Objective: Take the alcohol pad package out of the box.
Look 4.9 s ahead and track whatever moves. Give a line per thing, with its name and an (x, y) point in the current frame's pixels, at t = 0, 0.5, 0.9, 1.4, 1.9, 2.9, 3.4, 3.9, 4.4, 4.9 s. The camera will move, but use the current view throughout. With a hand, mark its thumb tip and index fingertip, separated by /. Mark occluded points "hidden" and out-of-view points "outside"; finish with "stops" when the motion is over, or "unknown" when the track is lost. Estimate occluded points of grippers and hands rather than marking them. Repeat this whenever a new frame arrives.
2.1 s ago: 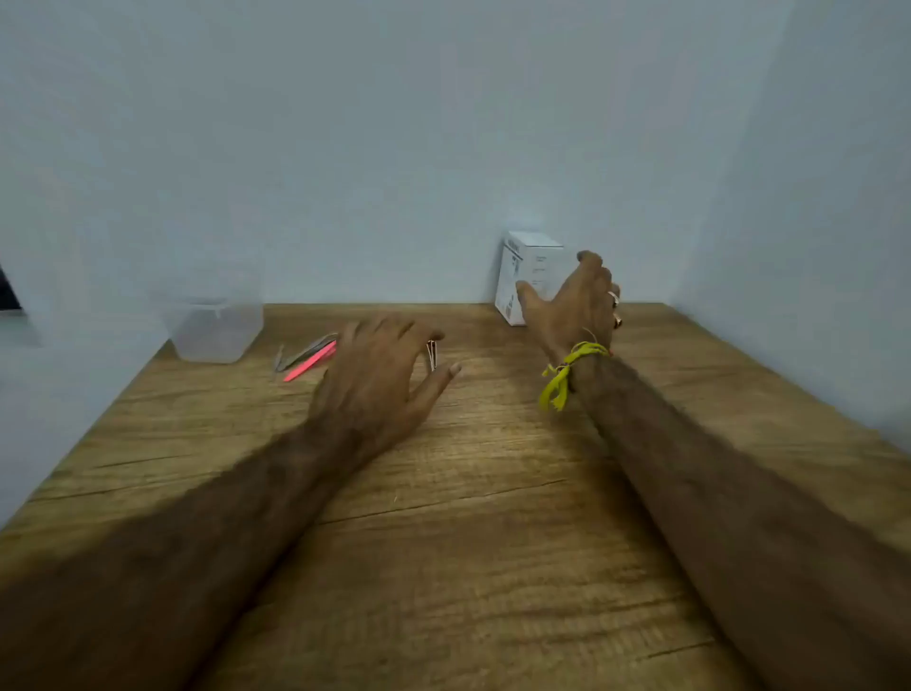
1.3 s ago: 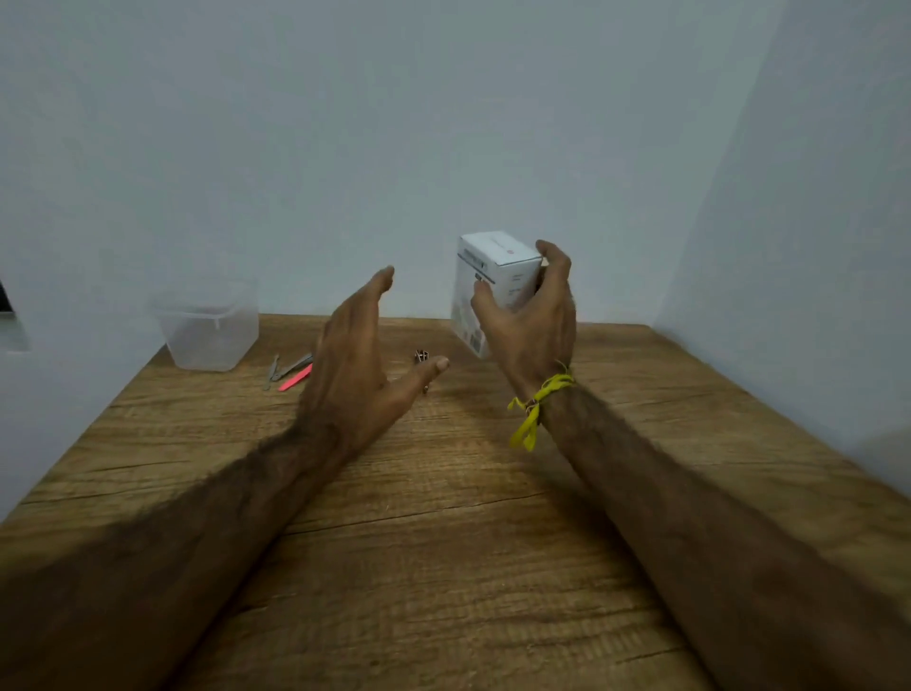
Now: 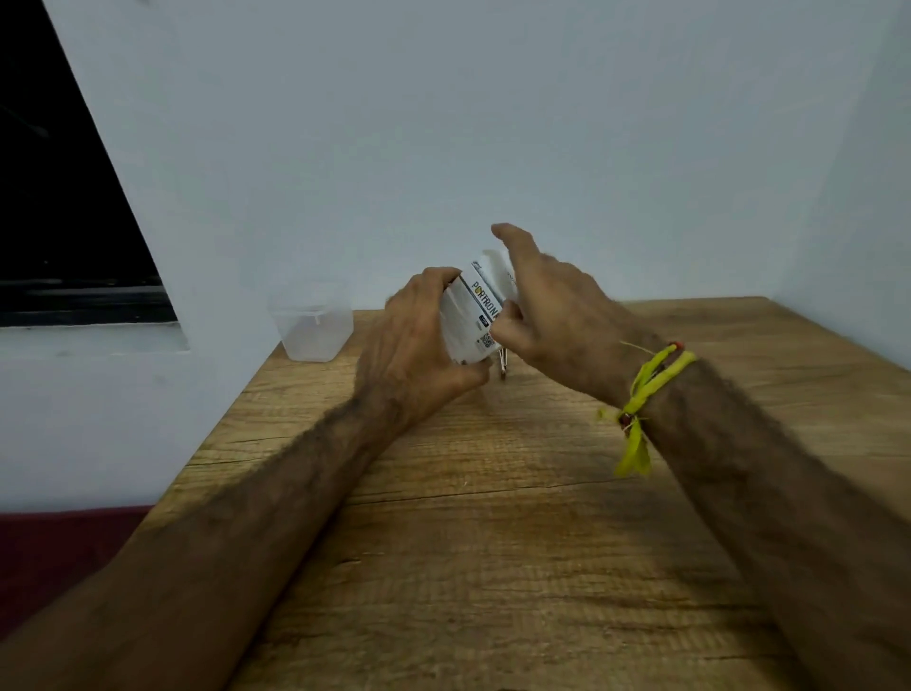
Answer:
white cardboard box: (475, 313) (492, 313) (474, 304) (475, 294) (473, 290) (469, 273) (466, 265) (453, 263) (469, 282) (475, 274)
green and orange sachet: hidden hidden hidden (479, 278) (484, 269) (575, 168) (554, 231) (535, 221) (516, 210) (493, 196)
left hand: (493, 363)/(456, 282) (475, 359)/(474, 270) (464, 353)/(465, 254) (464, 347)/(453, 241) (461, 338)/(452, 247) (479, 324)/(416, 216) (478, 319)/(432, 222) (460, 321)/(423, 224) (474, 344)/(444, 240) (481, 341)/(455, 235)
right hand: (507, 303)/(493, 226) (571, 251)/(561, 227) (513, 275)/(493, 272) (501, 299)/(505, 269) (471, 275)/(498, 273) (641, 166)/(647, 171) (563, 236)/(550, 221) (482, 282)/(483, 272) (529, 234)/(510, 284) (524, 229)/(506, 213)

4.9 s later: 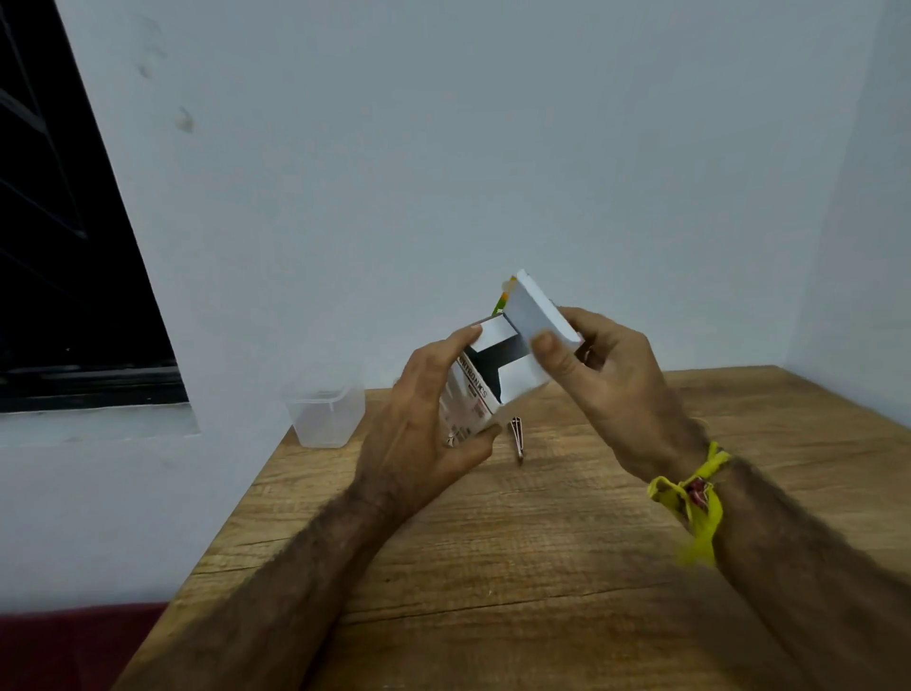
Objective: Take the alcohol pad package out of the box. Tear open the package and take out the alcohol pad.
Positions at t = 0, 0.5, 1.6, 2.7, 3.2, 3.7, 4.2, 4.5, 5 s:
white cardboard box: (492, 373) (480, 380) (509, 385) (636, 355) stops
green and orange sachet: (505, 296) (512, 321) (588, 324) (760, 356) (760, 339) (573, 346) (439, 426) stops
left hand: (497, 431)/(468, 328) (490, 431)/(443, 320) (520, 438)/(463, 345) (643, 377)/(605, 340) (614, 357)/(560, 303) (548, 441)/(487, 350) (428, 417)/(445, 400) (419, 413)/(438, 398) (418, 415)/(440, 401)
right hand: (538, 329)/(518, 308) (504, 366)/(512, 326) (578, 303)/(577, 325) (752, 362)/(751, 345) (744, 346)/(742, 329) (552, 348)/(553, 315) (478, 407)/(476, 382) (479, 408)/(474, 407) (471, 416)/(468, 417)

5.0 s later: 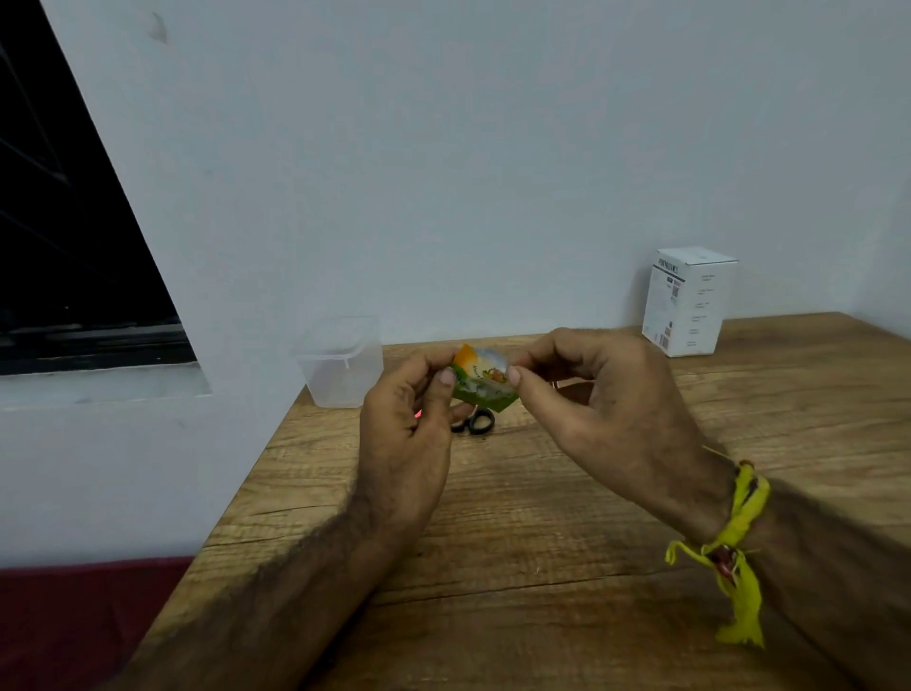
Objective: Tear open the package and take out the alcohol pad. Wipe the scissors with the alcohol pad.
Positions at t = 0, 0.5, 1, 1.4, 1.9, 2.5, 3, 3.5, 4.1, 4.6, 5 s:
green and orange sachet: (484, 378) (487, 381) (510, 397) (506, 388) (505, 396) (380, 451) (344, 473) stops
white alcohol pad: hidden hidden hidden (520, 358) (538, 334) (538, 375) (550, 374) (632, 327) (611, 323) (605, 341) (580, 358)
small black-handled scissors: (474, 416) (474, 416) (474, 416) (474, 416) (474, 416) (474, 416) (474, 416) (476, 414) (479, 411) (505, 386) (512, 416)
left hand: (447, 372)/(474, 355) (454, 374)/(484, 355) (472, 385)/(503, 368) (455, 377)/(474, 361) (459, 374)/(479, 356) (361, 421)/(375, 413) (352, 395)/(348, 377) (513, 424)/(510, 422) (489, 394)/(463, 401) (523, 398)/(496, 387) (534, 432)/(505, 419)
right hand: (513, 372)/(510, 373) (510, 384)/(501, 367) (515, 402)/(516, 421) (537, 359)/(532, 364) (548, 341)/(558, 345) (529, 378)/(531, 378) (536, 382)/(541, 373) (614, 322)/(617, 335) (604, 324)/(600, 327) (595, 341)/(597, 337) (579, 355)/(574, 347)

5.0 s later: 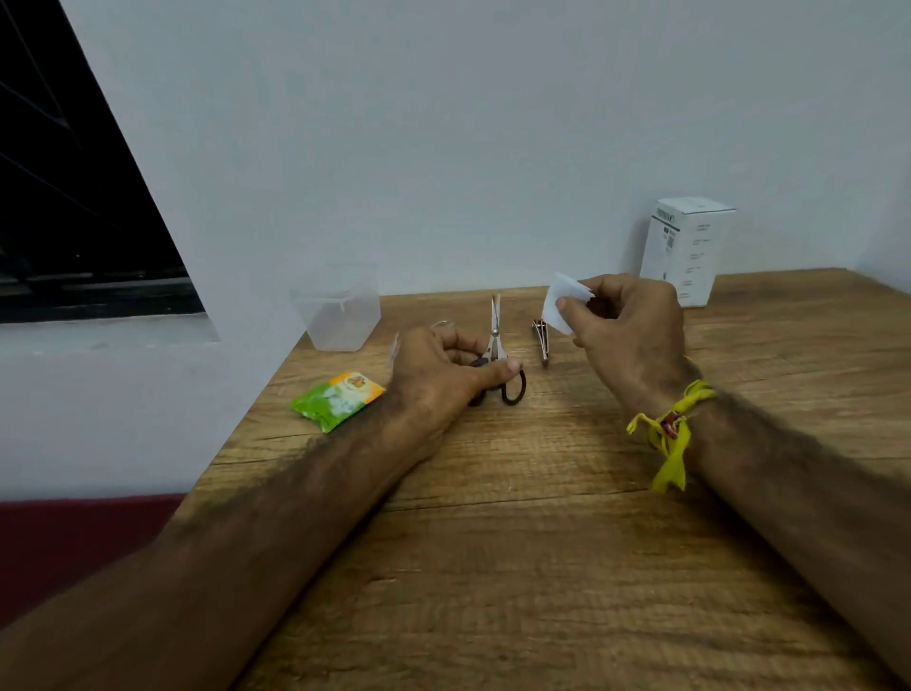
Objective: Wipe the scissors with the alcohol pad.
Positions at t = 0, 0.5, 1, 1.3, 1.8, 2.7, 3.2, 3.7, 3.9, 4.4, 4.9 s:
white alcohol pad: (565, 302) (551, 304) (544, 309) (555, 310) (538, 315) (523, 326) (517, 331) (555, 306) (543, 319) (501, 322) (490, 330)
left hand: (517, 372)/(490, 359) (520, 372)/(492, 361) (518, 374)/(490, 360) (517, 374)/(491, 361) (504, 354)/(458, 322) (498, 329)/(500, 332) (503, 330)/(500, 330) (513, 364)/(486, 313) (513, 364)/(496, 332) (515, 366)/(508, 351) (512, 367)/(503, 353)
right hand: (563, 299)/(560, 291) (548, 305)/(550, 299) (550, 328)/(537, 319) (551, 294)/(549, 313) (529, 322)/(546, 303) (525, 320)/(524, 324) (525, 307)/(517, 325) (552, 309)/(557, 304) (542, 316)/(540, 312) (513, 326)/(506, 319) (506, 335)/(502, 328)

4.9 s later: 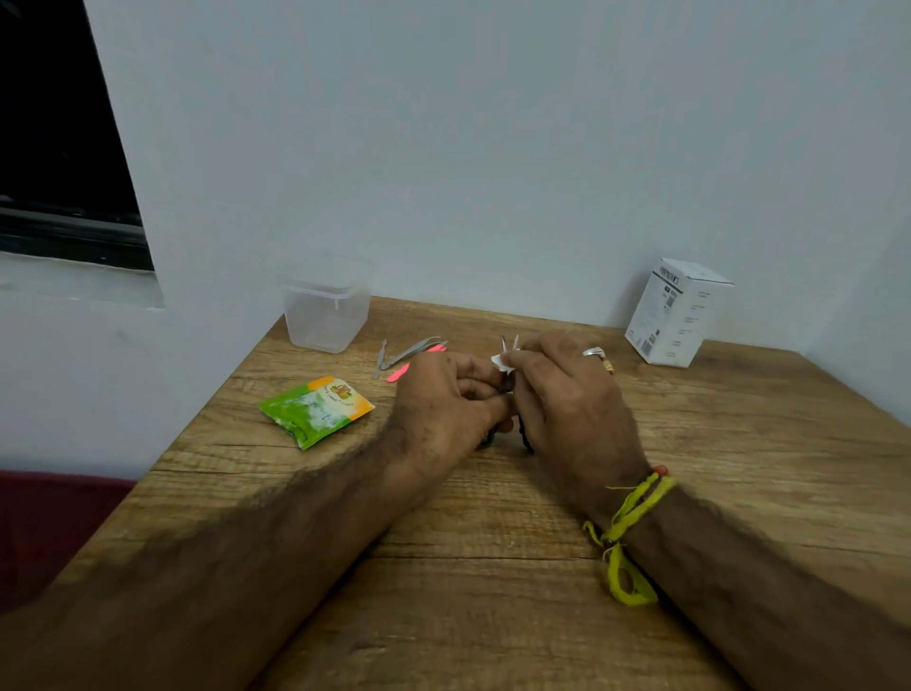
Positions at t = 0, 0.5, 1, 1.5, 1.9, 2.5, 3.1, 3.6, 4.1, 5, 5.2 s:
white alcohol pad: (503, 362) (510, 355) (509, 345) (516, 342) (502, 371) (540, 356) (507, 387) (505, 395) (533, 398) (519, 418) (514, 428)
left hand: (518, 404)/(509, 387) (524, 408)/(515, 391) (525, 406)/(513, 394) (523, 406)/(511, 392) (517, 406)/(507, 390) (512, 390)/(500, 374) (494, 380)/(505, 360) (489, 379)/(497, 359) (502, 381)/(492, 362) (503, 388)/(491, 365) (503, 389)/(492, 365)
right hand: (521, 371)/(514, 361) (523, 367)/(513, 350) (527, 352)/(517, 340) (534, 350)/(527, 336) (525, 380)/(512, 363) (553, 361)/(541, 351) (525, 395)/(504, 387) (527, 406)/(509, 403) (547, 405)/(536, 395) (530, 429)/(520, 421) (532, 438)/(521, 426)

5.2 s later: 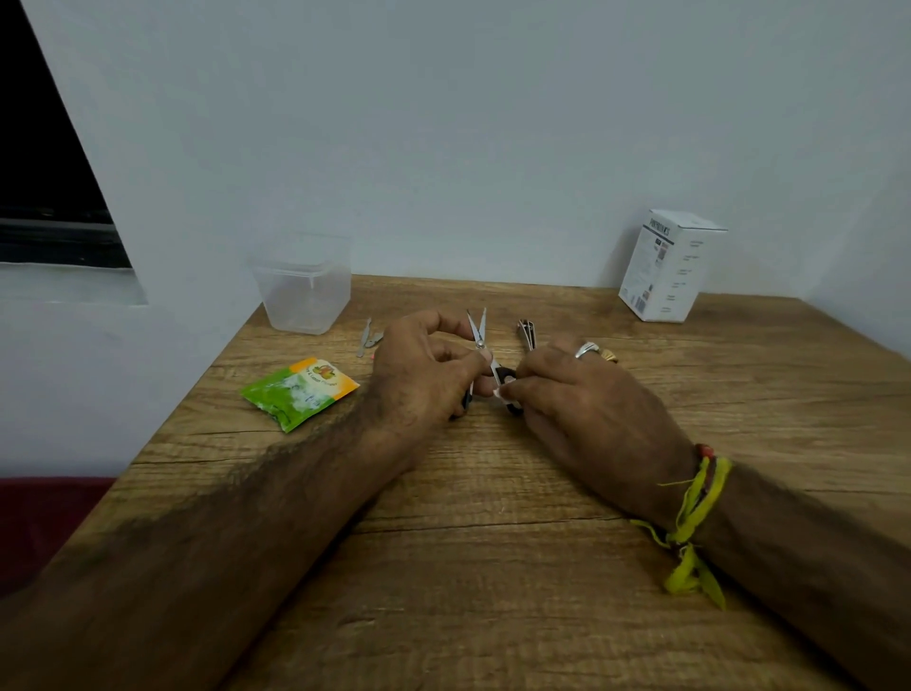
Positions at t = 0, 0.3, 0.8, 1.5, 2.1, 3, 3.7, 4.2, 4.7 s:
white alcohol pad: (503, 395) (504, 405) (519, 409) (504, 368) (508, 377) (522, 387) (529, 386) (530, 384) (521, 398)
right hand: (521, 403)/(509, 392) (519, 413)/(512, 406) (534, 424)/(523, 413) (522, 382)/(505, 375) (523, 386)/(516, 378) (536, 399)/(523, 393) (531, 379)/(520, 370) (527, 382)/(522, 380) (526, 407)/(509, 405)

